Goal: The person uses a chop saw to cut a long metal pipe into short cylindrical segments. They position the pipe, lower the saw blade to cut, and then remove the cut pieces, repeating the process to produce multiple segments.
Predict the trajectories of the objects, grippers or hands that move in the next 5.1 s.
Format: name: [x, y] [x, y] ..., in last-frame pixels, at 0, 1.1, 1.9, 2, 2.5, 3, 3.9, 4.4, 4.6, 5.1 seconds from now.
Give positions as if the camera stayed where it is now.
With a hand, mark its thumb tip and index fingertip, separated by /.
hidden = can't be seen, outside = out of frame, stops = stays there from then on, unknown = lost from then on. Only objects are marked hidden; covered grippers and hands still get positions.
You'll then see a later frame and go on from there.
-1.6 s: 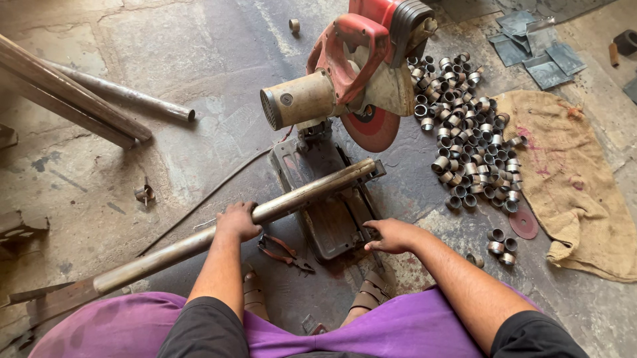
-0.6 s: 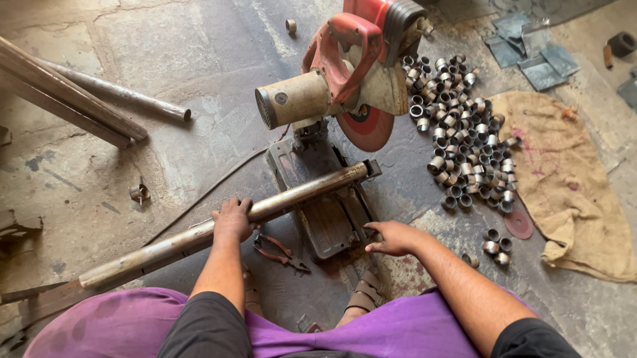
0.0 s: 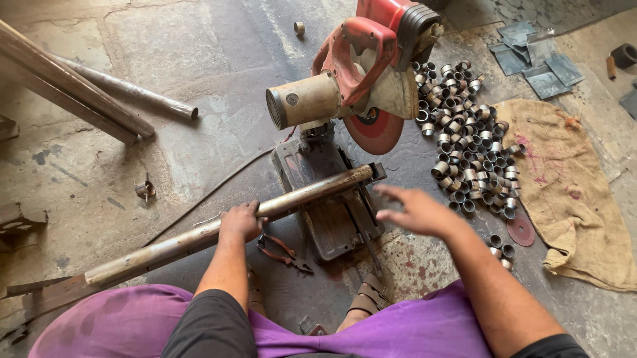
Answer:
red chop saw: [348, 94] [356, 114] [358, 122] [358, 124] [360, 133] stops
right hand: [377, 216]/[374, 188] [371, 91]/[391, 73] [374, 114]/[377, 110] [375, 119]/[378, 115] [375, 137]/[380, 126] [371, 136]/[377, 124] [372, 137]/[378, 127] stops

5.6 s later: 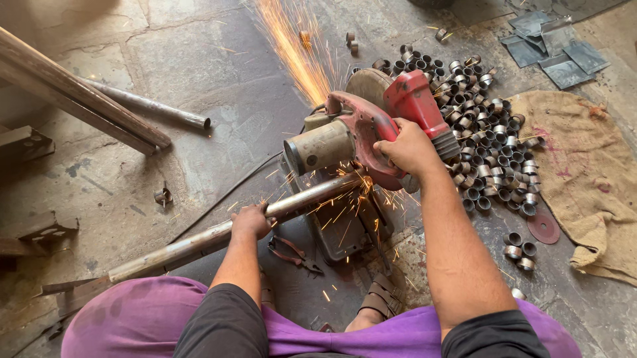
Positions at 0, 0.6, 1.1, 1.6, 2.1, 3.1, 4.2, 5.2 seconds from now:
red chop saw: [361, 138] [361, 140] [359, 143] [362, 146] [361, 148] [363, 152] [363, 152] [366, 143]
right hand: [376, 147]/[382, 135] [377, 152]/[383, 138] [379, 156]/[387, 137] [381, 161]/[389, 141] [382, 166]/[389, 146] [386, 174]/[392, 153] [387, 178]/[393, 156] [389, 161]/[387, 143]

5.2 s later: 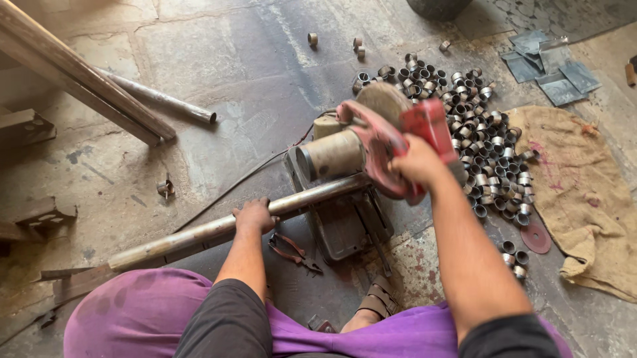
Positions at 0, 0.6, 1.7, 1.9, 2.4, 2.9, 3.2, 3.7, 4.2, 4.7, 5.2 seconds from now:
red chop saw: [369, 147] [368, 124] [368, 134] [367, 134] [366, 135] [368, 134] [368, 135] [368, 136] [367, 137] [366, 141] [368, 143]
right hand: [391, 166]/[390, 148] [380, 112]/[381, 107] [383, 132]/[383, 126] [382, 134]/[383, 125] [384, 135]/[386, 125] [385, 137]/[387, 126] [386, 138]/[387, 126] [385, 142]/[388, 129] [387, 145]/[389, 131] [388, 150]/[391, 136] [388, 156]/[392, 140]

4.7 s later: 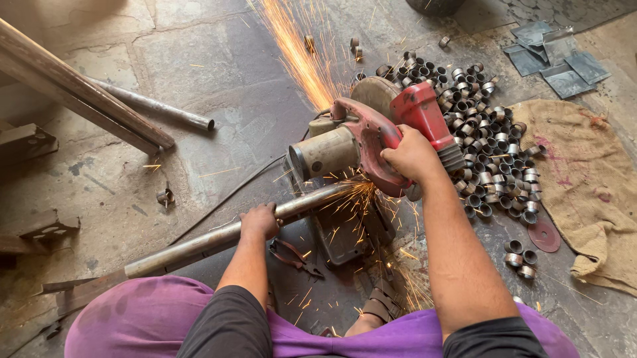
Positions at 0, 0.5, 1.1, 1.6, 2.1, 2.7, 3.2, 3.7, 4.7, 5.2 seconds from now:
long steel pipe: [249, 227] [249, 226] [248, 226] [247, 227] [247, 227] [246, 228] [246, 227] [245, 222] [264, 221] [266, 223]
red chop saw: [363, 145] [365, 148] [364, 152] [364, 154] [365, 156] [367, 158] [367, 158] [367, 149] [370, 125] [370, 124]
left hand: [277, 223]/[273, 208] [281, 223]/[273, 207] [281, 223]/[272, 208] [282, 224]/[272, 209] [283, 225]/[272, 209] [284, 225]/[272, 208] [285, 225]/[274, 208] [279, 224]/[273, 204] [265, 229]/[274, 212] [270, 230]/[275, 213]
right hand: [385, 155]/[388, 140] [385, 161]/[390, 144] [385, 167]/[391, 148] [386, 172]/[392, 154] [387, 176]/[395, 158] [388, 178]/[396, 161] [390, 179]/[396, 161] [388, 164]/[392, 148] [378, 114]/[381, 104] [378, 112]/[381, 103]

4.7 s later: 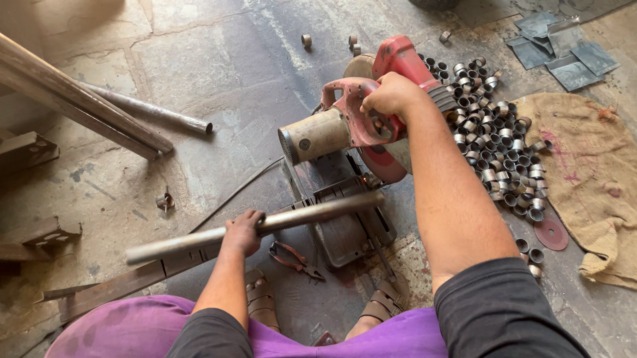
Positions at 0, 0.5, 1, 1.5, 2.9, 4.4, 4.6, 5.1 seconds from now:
red chop saw: [358, 125] [358, 124] [357, 124] [356, 125] [356, 140] stops
left hand: [255, 235]/[265, 217] [261, 237]/[267, 218] [259, 231]/[260, 211] [258, 234]/[266, 207] [271, 230]/[266, 211] stops
right hand: [366, 113]/[369, 103] [365, 111]/[369, 102] [365, 112]/[368, 102] [365, 112]/[368, 101] [371, 136]/[373, 125] [372, 140]/[376, 129] stops

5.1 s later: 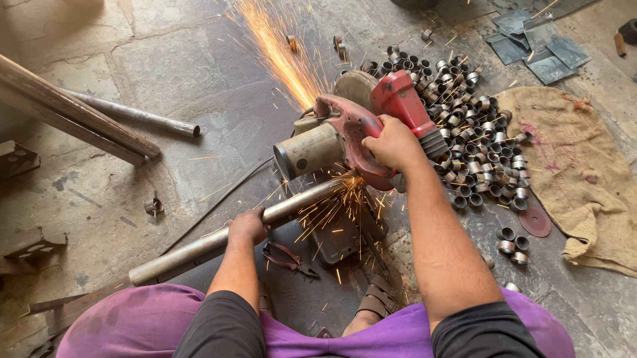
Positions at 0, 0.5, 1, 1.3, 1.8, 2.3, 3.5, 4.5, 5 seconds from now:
red chop saw: [349, 141] [349, 144] [350, 148] [351, 151] [352, 156] [353, 158] [353, 123] [349, 134] [350, 136]
right hand: [366, 143]/[371, 131] [367, 150]/[375, 134] [369, 157]/[375, 141] [371, 162]/[377, 146] [372, 171]/[380, 153] [374, 176]/[383, 158] [359, 102]/[366, 103] [362, 124]/[366, 120] [363, 130]/[366, 122]

